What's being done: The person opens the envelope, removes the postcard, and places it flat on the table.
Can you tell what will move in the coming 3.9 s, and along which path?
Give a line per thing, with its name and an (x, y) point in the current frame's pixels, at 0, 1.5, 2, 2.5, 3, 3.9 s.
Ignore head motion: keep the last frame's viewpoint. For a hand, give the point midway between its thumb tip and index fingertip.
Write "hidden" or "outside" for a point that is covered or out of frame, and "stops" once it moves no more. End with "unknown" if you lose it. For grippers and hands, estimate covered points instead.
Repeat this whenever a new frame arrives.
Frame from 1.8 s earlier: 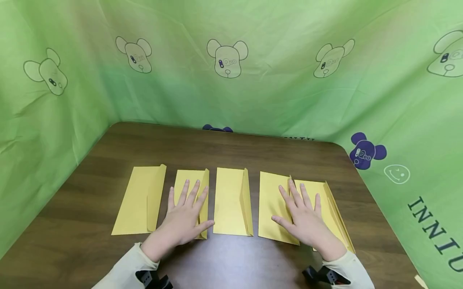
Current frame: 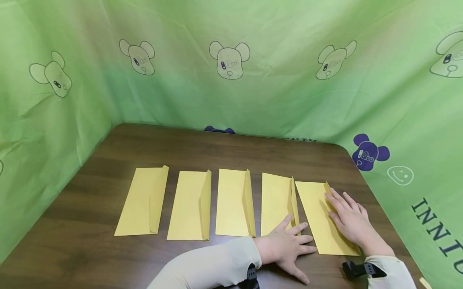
right hand: (339, 203) (352, 207) (352, 207) (348, 204) stops

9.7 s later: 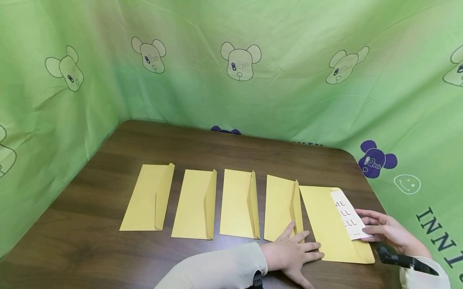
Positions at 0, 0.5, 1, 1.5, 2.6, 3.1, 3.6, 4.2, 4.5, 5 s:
white TIME WILL TELL postcard: hidden (348, 214) (351, 214) (356, 215) (357, 207) (350, 202) (351, 197) (350, 191) (347, 186) (345, 182)

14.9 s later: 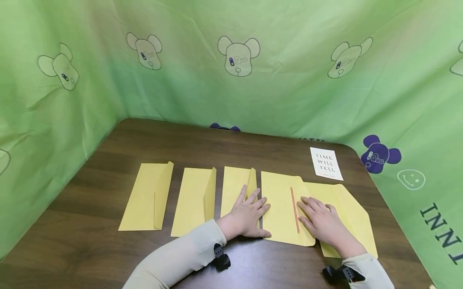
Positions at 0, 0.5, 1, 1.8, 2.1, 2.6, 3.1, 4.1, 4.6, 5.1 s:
right hand: (311, 210) (311, 211) (310, 206) (305, 198) (305, 194) (306, 187) (309, 187) (306, 197) stops

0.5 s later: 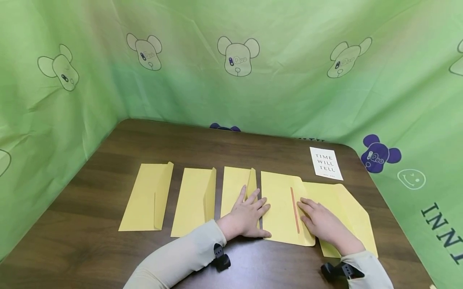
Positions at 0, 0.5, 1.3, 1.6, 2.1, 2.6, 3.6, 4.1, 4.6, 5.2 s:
right hand: (311, 211) (310, 206) (306, 198) (305, 193) (306, 187) (309, 186) (306, 197) stops

